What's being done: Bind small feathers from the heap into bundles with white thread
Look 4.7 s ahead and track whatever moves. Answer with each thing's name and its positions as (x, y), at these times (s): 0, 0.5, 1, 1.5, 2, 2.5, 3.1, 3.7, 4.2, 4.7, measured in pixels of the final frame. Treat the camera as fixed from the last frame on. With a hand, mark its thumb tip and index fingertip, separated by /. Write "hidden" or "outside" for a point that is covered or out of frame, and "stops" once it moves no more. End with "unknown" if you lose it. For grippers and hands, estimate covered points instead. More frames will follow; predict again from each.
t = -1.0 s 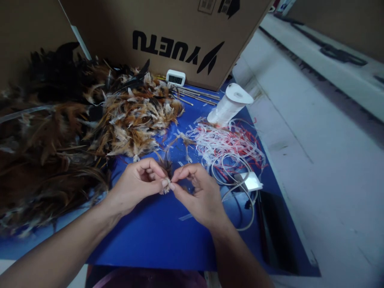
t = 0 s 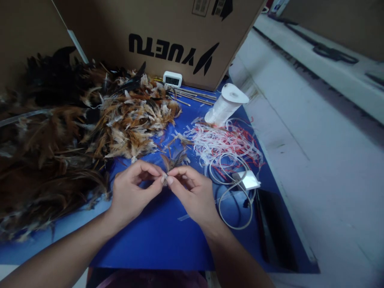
small brown feather bundle: (167, 174) (168, 174) (168, 174) (168, 174) (169, 175) (169, 175) (170, 173) (173, 170) (168, 162) (162, 151)
left hand: (164, 178)/(158, 177) (165, 179)/(159, 177) (165, 178)/(157, 176) (165, 176)/(158, 175) (166, 180)/(162, 179) (164, 177)/(159, 178) (159, 174)/(153, 174) (158, 172)/(151, 172) (172, 176)/(169, 184) (164, 170)/(157, 166)
right hand: (170, 177)/(168, 176) (169, 176)/(168, 175) (168, 177)/(168, 177) (171, 178)/(166, 178) (174, 180)/(171, 183) (173, 180)/(172, 183) (175, 179)/(176, 181) (176, 177)/(176, 180) (176, 177)/(171, 181) (184, 170)/(180, 164)

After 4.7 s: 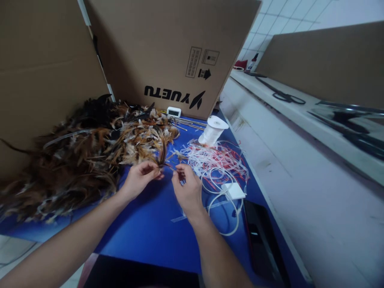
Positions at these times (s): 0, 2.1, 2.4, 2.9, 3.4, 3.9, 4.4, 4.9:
small brown feather bundle: (162, 160) (185, 210) (185, 210) (186, 205) (171, 178) (169, 176) (164, 172) (171, 176)
left hand: (162, 171)/(157, 170) (84, 189)/(85, 183) (171, 209)/(181, 208) (184, 199)/(183, 204) (173, 173)/(169, 176) (172, 172)/(169, 175) (164, 165)/(162, 168) (169, 173)/(171, 176)
right hand: (177, 172)/(174, 168) (185, 188)/(179, 186) (191, 176)/(186, 175) (191, 175)/(187, 174) (172, 183)/(171, 173) (168, 175)/(171, 177) (168, 184)/(170, 184) (174, 175)/(172, 175)

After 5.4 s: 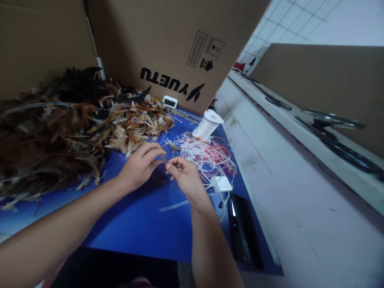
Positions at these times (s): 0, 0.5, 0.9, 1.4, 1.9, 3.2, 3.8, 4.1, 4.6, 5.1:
small brown feather bundle: (165, 162) (167, 162) (169, 157) (169, 157) (151, 144) (158, 151) (158, 158) (160, 156) (163, 157) (163, 157)
left hand: (160, 159)/(165, 155) (165, 162)/(163, 169) (166, 161)/(162, 170) (166, 165)/(162, 169) (152, 145)/(149, 148) (158, 152)/(158, 154) (158, 153)/(157, 156) (159, 153)/(157, 156) (159, 157)/(159, 158) (160, 158)/(161, 160)
right hand: (166, 165)/(166, 167) (170, 160)/(172, 162) (165, 163)/(167, 167) (165, 163)/(167, 165) (155, 179)/(157, 176) (170, 162)/(164, 158) (160, 163)/(160, 159) (168, 160)/(164, 160) stops

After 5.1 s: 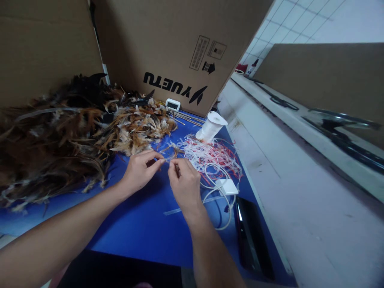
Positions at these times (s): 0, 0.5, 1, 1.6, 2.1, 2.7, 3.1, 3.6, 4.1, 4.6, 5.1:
small brown feather bundle: (167, 159) (169, 161) (164, 156) (139, 133) (133, 128) (135, 131) (149, 140) (164, 156) (168, 157) stops
reddish-brown feather: hidden hidden hidden hidden (169, 141) (172, 134) (183, 142) (166, 147) (169, 149) hidden hidden
left hand: (164, 160)/(165, 162) (164, 162)/(165, 164) (165, 157)/(163, 161) (140, 135)/(139, 138) (137, 132)/(135, 136) (139, 135)/(138, 139) (151, 145)/(149, 149) (167, 162)/(163, 164) (170, 165)/(165, 167) stops
right hand: (174, 164)/(169, 166) (173, 163)/(173, 158) (183, 158)/(182, 155) (177, 161)/(175, 160) (172, 146)/(170, 147) (176, 142)/(174, 143) (183, 149)/(184, 152) (177, 159)/(178, 159) (172, 162)/(173, 162) (170, 164)/(169, 164) (169, 164)/(168, 165)

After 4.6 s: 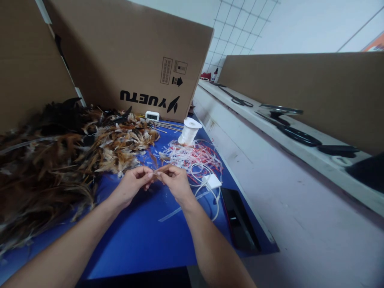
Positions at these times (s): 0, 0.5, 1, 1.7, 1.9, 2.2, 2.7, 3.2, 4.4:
small brown feather bundle: (154, 169) (154, 169) (102, 138) (75, 129) (76, 130) (74, 128) (71, 128) (78, 128) (119, 145)
left hand: (155, 174)/(152, 179) (155, 175)/(153, 176) (112, 151)/(108, 158) (88, 143)/(89, 151) (86, 142)/(89, 149) (84, 142)/(86, 147) (83, 140)/(83, 145) (89, 142)/(89, 146) (127, 155)/(121, 160)
right hand: (156, 174)/(156, 173) (155, 174)/(155, 175) (155, 175)/(153, 175) (121, 172)/(129, 168) (120, 170)/(124, 172) (127, 166)/(126, 168) (99, 187)/(99, 190) (130, 161)/(130, 160) (164, 171)/(158, 168)

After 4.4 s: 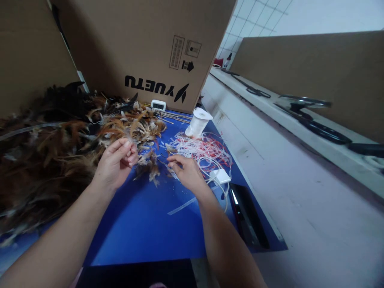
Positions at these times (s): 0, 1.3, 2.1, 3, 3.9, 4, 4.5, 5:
small brown feather bundle: (127, 134) (140, 142) (157, 155) stops
left hand: (135, 146)/(129, 150) (145, 152)/(140, 156) (162, 165)/(163, 166) (161, 165)/(161, 167) stops
right hand: (172, 163)/(166, 160) (172, 158)/(174, 161) (176, 153)/(180, 155) (173, 156)/(177, 156) (161, 168)/(164, 162) (162, 165)/(164, 162) (162, 164)/(164, 163) (166, 159)/(167, 160)

